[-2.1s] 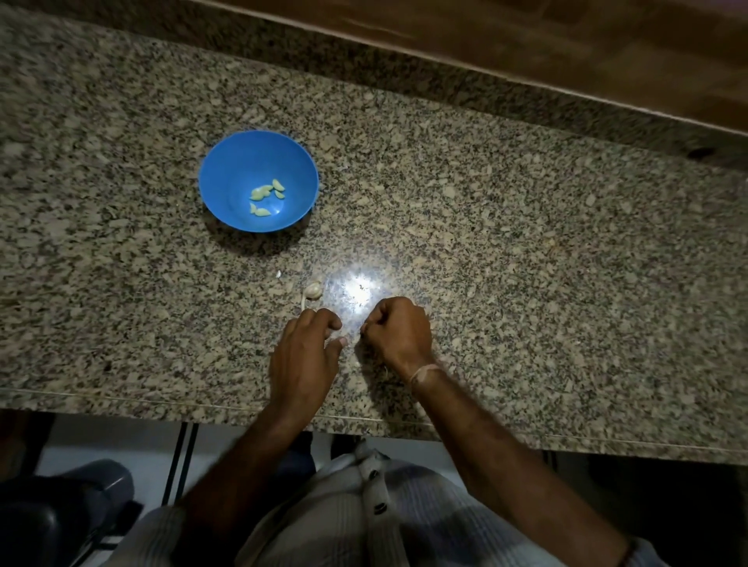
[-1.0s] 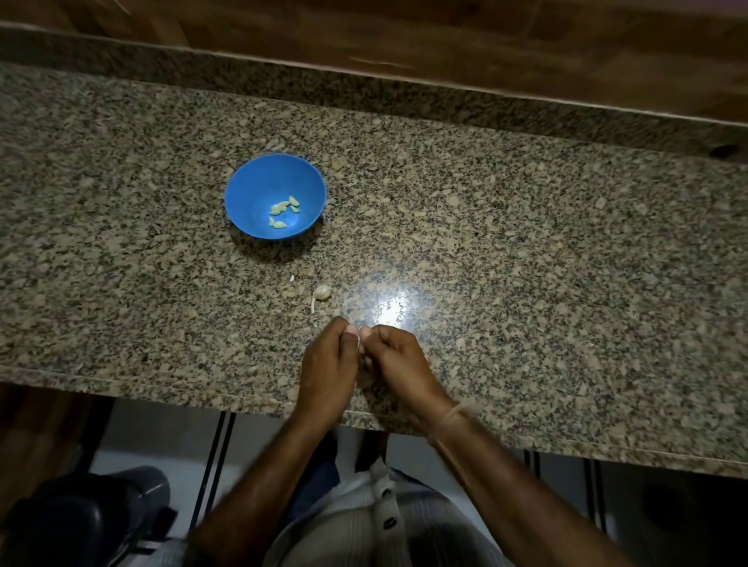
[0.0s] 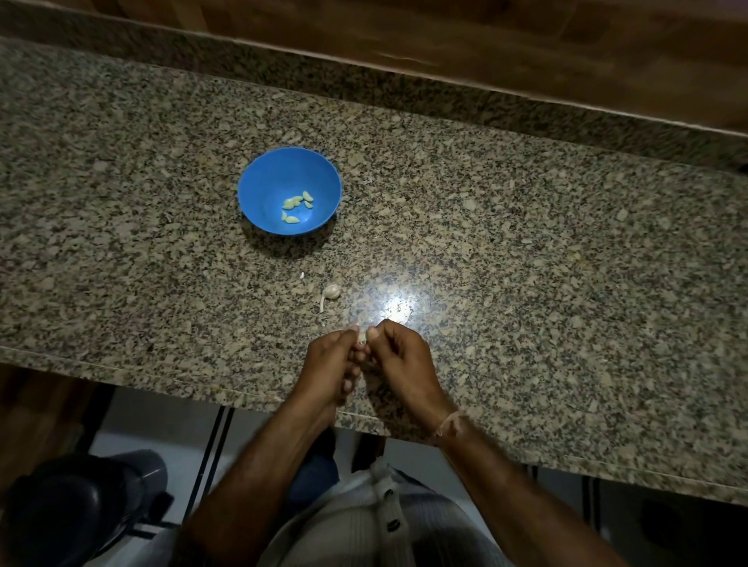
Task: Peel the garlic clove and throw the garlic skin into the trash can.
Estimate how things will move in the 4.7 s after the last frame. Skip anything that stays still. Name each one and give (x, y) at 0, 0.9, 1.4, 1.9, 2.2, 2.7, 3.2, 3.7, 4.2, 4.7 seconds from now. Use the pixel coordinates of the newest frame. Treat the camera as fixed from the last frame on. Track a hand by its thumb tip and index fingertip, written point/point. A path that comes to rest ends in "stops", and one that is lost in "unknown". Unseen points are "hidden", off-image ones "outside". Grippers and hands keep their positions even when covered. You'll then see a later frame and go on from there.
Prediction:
garlic clove: (362, 337) (357, 335) (358, 329) (357, 325) (359, 327) (360, 330) (353, 330) (343, 328) (357, 330) (353, 331)
left hand: (357, 326)/(365, 350) (354, 333)/(354, 331) (352, 335)/(352, 333) (350, 328)/(357, 331) (348, 322)/(350, 321) (358, 336)/(361, 335) (346, 328)/(347, 328) (339, 327)/(339, 326) (355, 335)/(354, 327) (346, 338)/(347, 326)
right hand: (370, 328)/(370, 352) (366, 332)/(364, 346) (368, 325)/(369, 342) (364, 321)/(358, 334) (369, 322)/(363, 337) (371, 323)/(371, 339) (364, 333)/(361, 345) (370, 333)/(359, 329) (364, 330)/(359, 325) (364, 329)/(349, 319)

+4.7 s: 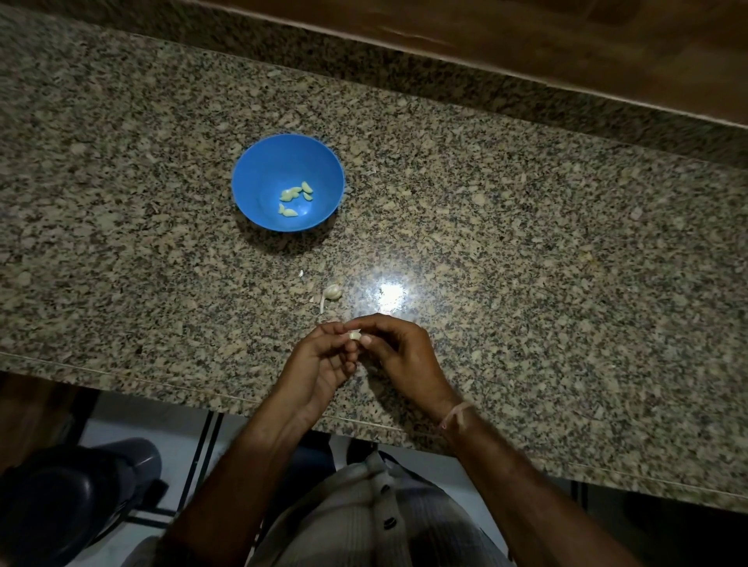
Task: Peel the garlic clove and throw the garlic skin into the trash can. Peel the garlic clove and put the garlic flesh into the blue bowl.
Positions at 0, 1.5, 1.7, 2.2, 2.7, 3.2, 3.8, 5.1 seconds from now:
garlic clove: (355, 334) (354, 336) (351, 332) (313, 324) (315, 321) (315, 321) (315, 321) hidden
garlic skin scraps: (361, 369) hidden (360, 346) (359, 347) (361, 341) (340, 349) (339, 356) outside
left hand: (348, 343)/(350, 330) (351, 335)/(358, 340) (344, 329)/(349, 333) (307, 321)/(308, 316) (364, 343)/(368, 336) (338, 346)/(340, 347) (340, 352)/(339, 355) outside
right hand: (367, 334)/(352, 324) (365, 339)/(360, 334) (366, 340)/(362, 339) (376, 332)/(366, 324) (395, 329)/(396, 304) (367, 339)/(360, 331) (368, 356)/(366, 363) outside

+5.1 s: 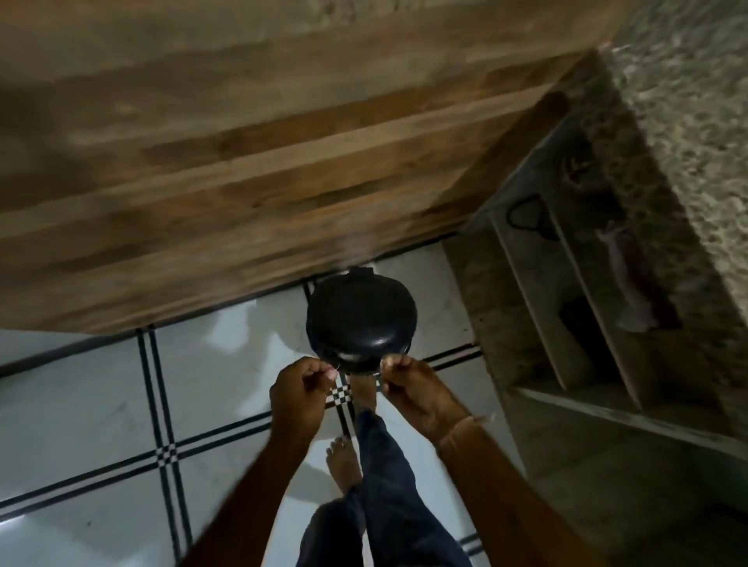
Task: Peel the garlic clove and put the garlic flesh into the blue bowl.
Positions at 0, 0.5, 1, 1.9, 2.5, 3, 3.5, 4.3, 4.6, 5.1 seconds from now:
right hand: (382, 378)/(384, 373) (371, 339)/(368, 333) (371, 324)/(366, 326) outside outside outside outside outside outside outside

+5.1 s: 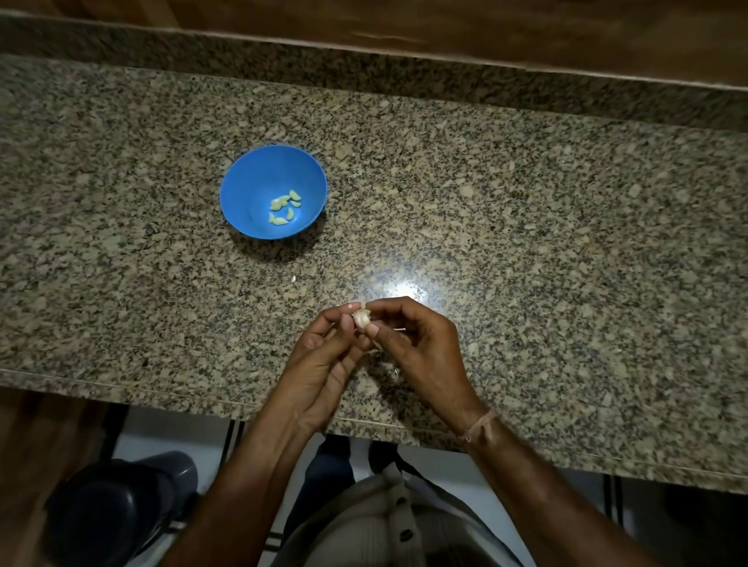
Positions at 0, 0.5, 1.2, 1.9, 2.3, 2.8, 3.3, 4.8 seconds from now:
garlic clove: hidden hidden (367, 322) (372, 332) (368, 357) (367, 356) (350, 356) (355, 337)
garlic bulb with stem: (361, 318) (358, 326) (354, 338) (335, 314) (325, 302) stops
left hand: (356, 323)/(360, 311) (354, 330)/(354, 314) (351, 328)/(353, 325) (340, 330)/(325, 309) (349, 354)/(335, 346) (347, 355)/(337, 347) (345, 343)/(347, 360) (348, 333)/(347, 356)
right hand: (372, 326)/(372, 310) (361, 331)/(356, 314) (371, 321)/(368, 321) (381, 331)/(373, 329) (369, 357)/(372, 357) (376, 354)/(370, 356) (353, 356)/(347, 367) (357, 341)/(361, 361)

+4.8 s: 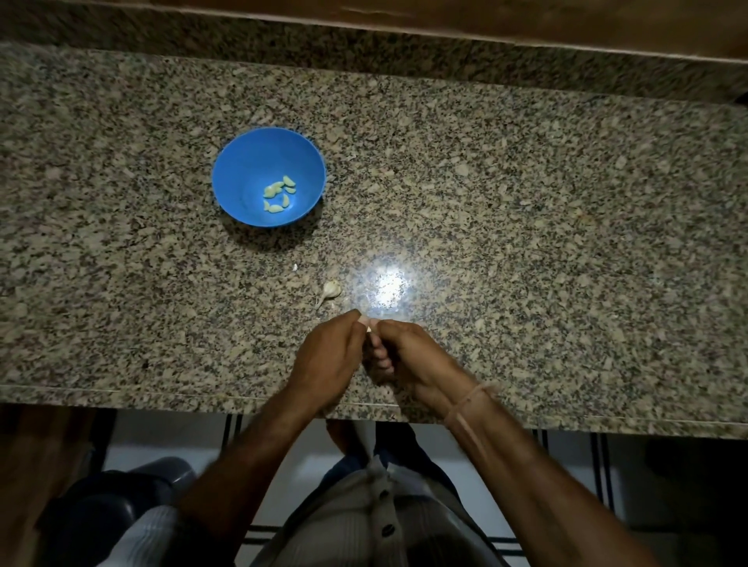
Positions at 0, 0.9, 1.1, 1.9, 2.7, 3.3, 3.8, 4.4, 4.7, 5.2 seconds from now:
garlic clove: (366, 321) (370, 323) (367, 326) (367, 319) (369, 317) (371, 318) (365, 313) (371, 315) (372, 313) (332, 314)
left hand: (359, 318)/(359, 342) (360, 313)/(364, 335) (361, 318)/(364, 345) (358, 319)/(364, 318) (356, 318)/(360, 315) (364, 319)/(367, 320) (358, 317)/(358, 313) (358, 312)/(357, 304) (369, 318)/(367, 313) (336, 317)/(335, 307)
right hand: (368, 326)/(376, 345) (369, 313)/(375, 344) (372, 312)/(381, 337) (375, 308)/(378, 324) (379, 305)/(379, 331) (377, 307)/(378, 328) (377, 311)/(375, 304) (380, 315)/(378, 312) (377, 317)/(377, 312) (385, 317)/(379, 303)

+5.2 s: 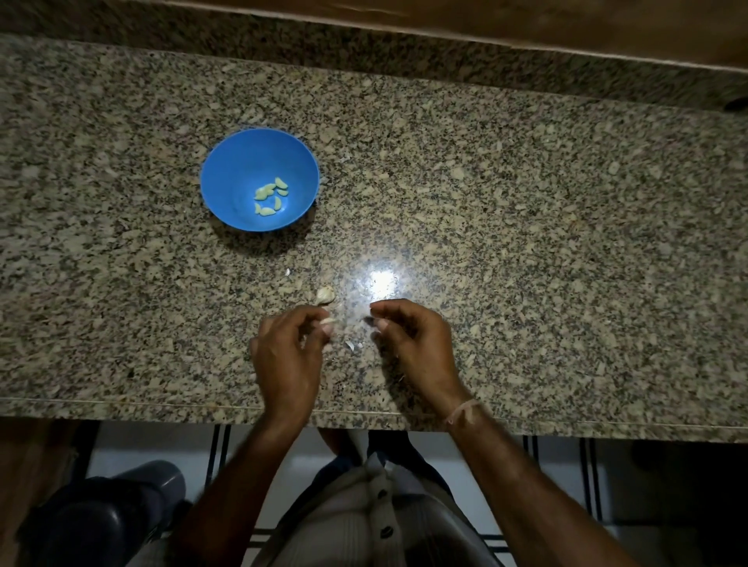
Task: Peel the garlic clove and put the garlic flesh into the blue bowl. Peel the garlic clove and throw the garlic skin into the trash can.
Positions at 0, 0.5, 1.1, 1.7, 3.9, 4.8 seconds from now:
garlic clove: (326, 320) (317, 324) (306, 328) (306, 328) hidden hidden
garlic skin scraps: (351, 345) (349, 350) (385, 334) (354, 344) hidden hidden
left hand: (330, 324)/(329, 314) (357, 351)/(351, 335) (378, 331)/(385, 320) (346, 340)/(348, 342) (57, 565)/(65, 556) outside
right hand: (381, 323)/(374, 309) (414, 374)/(413, 338) (403, 354)/(405, 324) (387, 336)/(383, 339) (80, 540)/(81, 544) outside

